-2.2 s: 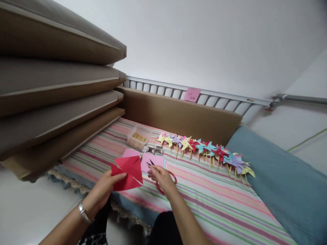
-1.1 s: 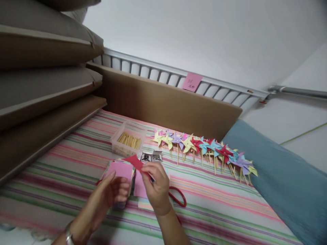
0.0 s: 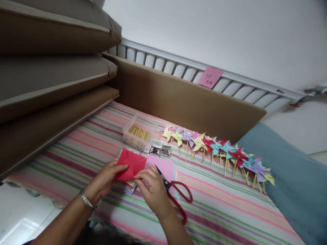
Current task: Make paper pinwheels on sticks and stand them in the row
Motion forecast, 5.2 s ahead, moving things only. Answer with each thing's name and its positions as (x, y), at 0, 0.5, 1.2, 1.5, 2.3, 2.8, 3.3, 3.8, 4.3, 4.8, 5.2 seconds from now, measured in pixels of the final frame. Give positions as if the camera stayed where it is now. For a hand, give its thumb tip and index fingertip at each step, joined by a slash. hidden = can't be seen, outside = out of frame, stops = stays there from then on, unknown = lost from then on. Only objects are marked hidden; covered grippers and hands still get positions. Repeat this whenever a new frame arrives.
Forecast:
red paper pinwheel: (131, 166) (137, 172) (137, 174) (137, 181) (147, 174) (143, 174) (128, 163) (136, 169) (138, 172) stops
left hand: (132, 166)/(134, 166) (140, 174)/(139, 176) (141, 175)/(139, 174) (138, 182)/(138, 181) (142, 169)/(144, 166) (146, 171)/(145, 170) (130, 163)/(130, 161) (139, 170)/(137, 169) (142, 174)/(140, 174) (142, 174)/(140, 174) (140, 178)/(139, 177)
right hand: (136, 179)/(134, 179) (138, 177)/(138, 179) (140, 176)/(139, 179) (146, 175)/(148, 161) (149, 172)/(151, 160) (145, 171)/(148, 160) (144, 176)/(137, 172) (141, 177)/(139, 177) (143, 176)/(141, 177) (143, 176)/(142, 177) (146, 175)/(146, 167)

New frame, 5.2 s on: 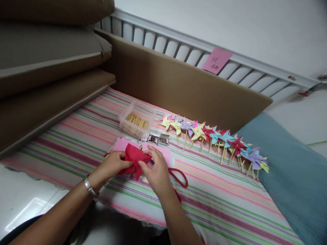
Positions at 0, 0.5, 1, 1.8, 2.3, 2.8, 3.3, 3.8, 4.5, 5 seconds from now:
red paper pinwheel: (135, 161) (141, 176) (143, 166) (137, 158) (124, 151) (132, 157) (134, 159) (134, 159) (141, 174) (143, 166)
left hand: (136, 165)/(134, 164) (138, 179)/(136, 181) (139, 159)/(140, 157) (138, 156)/(138, 155) (125, 149)/(126, 147) (135, 155)/(133, 155) (138, 160)/(136, 159) (138, 160)/(137, 160) (138, 176)/(135, 175) (139, 159)/(139, 151)
right hand: (141, 162)/(142, 154) (141, 178)/(138, 154) (142, 165)/(145, 148) (142, 156)/(148, 145) (138, 166)/(131, 162) (138, 161)/(135, 161) (140, 161)/(137, 162) (140, 161)/(138, 163) (144, 173)/(140, 153) (145, 163)/(147, 148)

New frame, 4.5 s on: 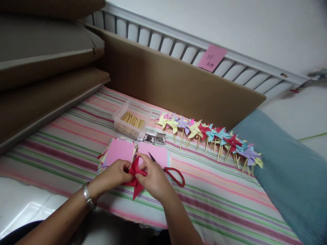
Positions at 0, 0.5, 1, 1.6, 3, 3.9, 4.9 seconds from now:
red paper pinwheel: (136, 176) (138, 167) (134, 163) (127, 158) (119, 155) (129, 160) (127, 158)
left hand: (133, 177)/(130, 177) (134, 161)/(134, 152) (138, 161)/(139, 161) (128, 155)/(128, 153) (123, 153)/(122, 151) (133, 161)/(131, 161) (129, 158)/(129, 162)
right hand: (139, 174)/(135, 154) (140, 164)/(143, 148) (136, 160)/(143, 146) (133, 161)/(140, 147) (131, 167)/(124, 166) (136, 162)/(132, 165) (145, 154)/(144, 152)

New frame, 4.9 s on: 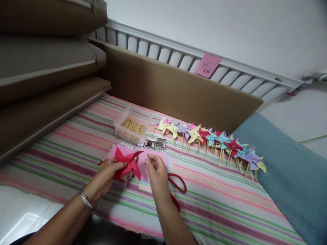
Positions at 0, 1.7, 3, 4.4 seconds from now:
red paper pinwheel: (128, 164) (116, 154) (106, 150) (112, 151)
left hand: (130, 164)/(130, 168) (118, 153)/(118, 152) (107, 152)/(105, 150) (115, 154)/(113, 151)
right hand: (145, 160)/(145, 158) (155, 140)/(158, 138) (155, 163)/(154, 165) (163, 162)/(158, 162)

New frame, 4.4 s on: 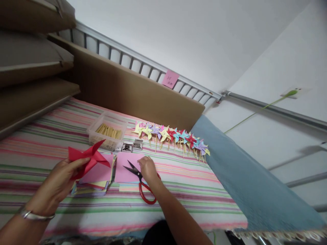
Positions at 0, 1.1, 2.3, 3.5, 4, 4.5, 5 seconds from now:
red paper pinwheel: (90, 159) (109, 165) (118, 167) (119, 169) (125, 163) (122, 168) (113, 166)
left hand: (94, 160)/(91, 159) (112, 163)/(111, 162) (122, 164)/(122, 164) unknown
right hand: (141, 163)/(137, 163) (120, 169)/(117, 171) (124, 168)/(121, 170) (123, 170)/(122, 168) (123, 171)/(124, 169) (126, 170)/(125, 166) (127, 166)/(126, 163)

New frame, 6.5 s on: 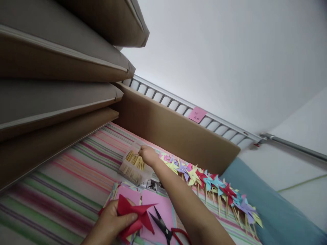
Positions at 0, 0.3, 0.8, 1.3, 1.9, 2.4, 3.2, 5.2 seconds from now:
red paper pinwheel: (136, 216) (136, 214) outside (161, 243) (152, 238) (152, 239) (151, 236) (145, 230)
wooden stick: (138, 157) (148, 151) (160, 212) (161, 224) (154, 225) (154, 226) (153, 226) hidden
left hand: (139, 214)/(135, 215) (139, 211)/(135, 211) outside (153, 236)/(159, 239) (140, 226)/(150, 228) (142, 225)/(151, 227) (143, 226)/(147, 230) unknown
right hand: (138, 156)/(139, 152) (147, 154)/(146, 153) (157, 214)/(150, 211) (160, 225)/(157, 224) (154, 224)/(152, 227) (154, 224)/(152, 227) (154, 230)/(153, 226) (151, 229)/(147, 218)

